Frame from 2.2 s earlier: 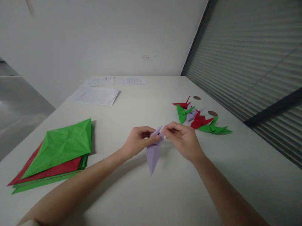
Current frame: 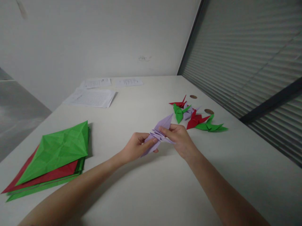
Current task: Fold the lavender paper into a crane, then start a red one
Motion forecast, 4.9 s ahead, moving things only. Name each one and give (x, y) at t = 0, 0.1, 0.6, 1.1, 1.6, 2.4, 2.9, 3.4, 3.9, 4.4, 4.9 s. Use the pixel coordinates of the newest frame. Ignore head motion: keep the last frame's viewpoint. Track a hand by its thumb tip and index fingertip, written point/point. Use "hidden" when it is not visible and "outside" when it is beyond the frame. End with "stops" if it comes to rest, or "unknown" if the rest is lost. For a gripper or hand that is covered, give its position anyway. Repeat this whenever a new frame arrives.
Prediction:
lavender paper crane: (157, 134) (157, 134) (159, 135) (157, 136) (158, 135) (158, 135) (160, 136) (158, 134) (160, 133) (160, 132) (163, 132)
left hand: (160, 139)/(158, 148) (159, 140)/(158, 149) (159, 140)/(158, 148) (157, 141)/(158, 145) (158, 143)/(158, 147) (158, 145)/(156, 148) (158, 149)/(155, 152) (158, 141)/(155, 144) (156, 142)/(155, 144) (156, 141)/(154, 144) (158, 148)/(155, 147)
right hand: (158, 128)/(157, 130) (159, 127)/(158, 129) (162, 125)/(160, 130) (159, 127)/(157, 132) (161, 124)/(160, 129) (162, 123)/(161, 129) (163, 123)/(162, 129) (160, 124)/(159, 129) (162, 123)/(161, 128) (162, 123)/(161, 128) (164, 122)/(164, 125)

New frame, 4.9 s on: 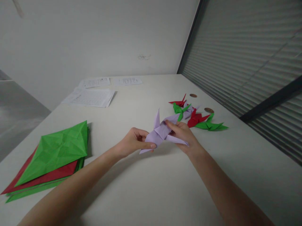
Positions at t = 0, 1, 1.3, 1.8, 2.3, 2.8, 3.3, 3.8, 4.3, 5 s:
lavender paper crane: (162, 131) (166, 129) (166, 128) (160, 119) (148, 125) (152, 135) (154, 135) (149, 130) (151, 132) (151, 131)
left hand: (157, 148)/(155, 147) (157, 139)/(154, 147) (156, 138)/(156, 131) (137, 123)/(136, 123) (145, 125)/(141, 123) (144, 126)/(140, 130) (149, 134)/(145, 126) (150, 132)/(146, 130) stops
right hand: (164, 121)/(163, 125) (168, 118)/(169, 122) (170, 119)/(174, 123) (170, 120)/(170, 122) (153, 130)/(149, 131) (145, 149)/(147, 154) (156, 147)/(163, 148) (149, 140)/(153, 144) (150, 131)/(152, 125) (151, 131)/(153, 125)

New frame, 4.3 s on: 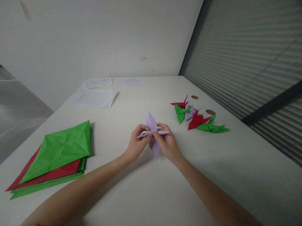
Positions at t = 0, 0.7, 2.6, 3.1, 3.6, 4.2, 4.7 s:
lavender paper crane: (153, 132) (154, 132) hidden (224, 125) stops
red paper sheet: (59, 171) (59, 171) (59, 171) (59, 171) (59, 171) (59, 171) (63, 166)
left hand: (155, 134)/(149, 133) (154, 133)/(149, 131) (142, 147)/(141, 149) (141, 147)/(140, 148) (139, 160)/(141, 159) (78, 157)/(84, 150) (62, 155)/(69, 152)

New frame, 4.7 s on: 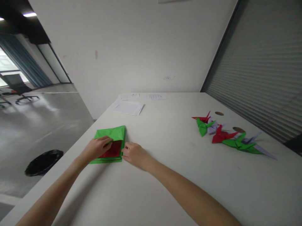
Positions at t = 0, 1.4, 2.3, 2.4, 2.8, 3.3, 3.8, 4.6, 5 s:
red paper sheet: (112, 150) (160, 137) (182, 145) (183, 146) (190, 154) (180, 153) (180, 155) (177, 157) (177, 156)
left hand: (111, 143)/(113, 143) (136, 160)/(137, 134) (169, 136)/(168, 140) (169, 138)/(166, 142) (168, 145)/(173, 143) (164, 173)/(173, 154) (173, 172)/(172, 150) (171, 172)/(169, 150) (173, 178)/(167, 149)
right hand: (122, 158)/(123, 154) (181, 131)/(179, 130) (195, 148)/(190, 148) (195, 149)/(191, 149) (203, 148)/(201, 147) (205, 153)/(196, 153) (172, 166)/(171, 150) (176, 142)/(179, 133) (168, 161)/(167, 146)

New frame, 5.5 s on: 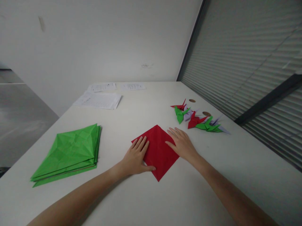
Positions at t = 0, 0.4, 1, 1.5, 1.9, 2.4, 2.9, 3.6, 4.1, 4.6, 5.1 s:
red paper sheet: (158, 148) (156, 148) (156, 147) (156, 140) (157, 158) (152, 123) (159, 136) (156, 147) (153, 138) (152, 138) (154, 140)
left hand: (155, 171)/(150, 141) (145, 149)/(147, 140) (143, 146)/(141, 138) (142, 139)/(129, 124) (135, 129)/(144, 137) (139, 133)/(137, 130) (140, 138)/(141, 138) (141, 159)/(150, 149) (142, 144)/(138, 150) (140, 139)/(136, 131) (143, 140)/(138, 131)
right hand: (167, 140)/(167, 130) (163, 140)/(163, 133) (166, 141)/(169, 136) (168, 135)/(168, 127) (166, 144)/(162, 140) (179, 136)/(168, 125) (172, 137)/(172, 137) (172, 148)/(166, 146) (169, 138)/(168, 142) (168, 139)/(168, 137) (170, 134)/(171, 133)

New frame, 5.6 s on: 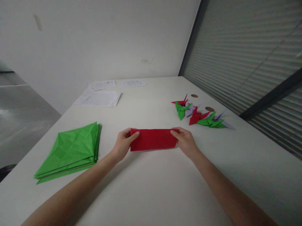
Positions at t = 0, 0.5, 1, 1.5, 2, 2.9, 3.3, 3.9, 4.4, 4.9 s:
red paper sheet: (154, 139) (159, 120) (153, 123) (154, 123) (151, 126) (153, 124) stops
left hand: (140, 132)/(139, 134) (134, 109)/(133, 111) (129, 111)/(128, 112) (131, 113)/(130, 114) (129, 116)/(127, 119) (127, 113)/(125, 115) (129, 115)/(128, 115) (129, 115)/(127, 116) (130, 115)/(128, 118) (131, 116)/(130, 120)
right hand: (171, 131)/(170, 131) (183, 106)/(183, 105) (176, 111)/(178, 110) (175, 112)/(177, 111) (173, 117)/(172, 115) (179, 112)/(181, 110) (180, 111)/(181, 110) (178, 112)/(180, 111) (177, 113)/(178, 112) (176, 114)/(176, 113)

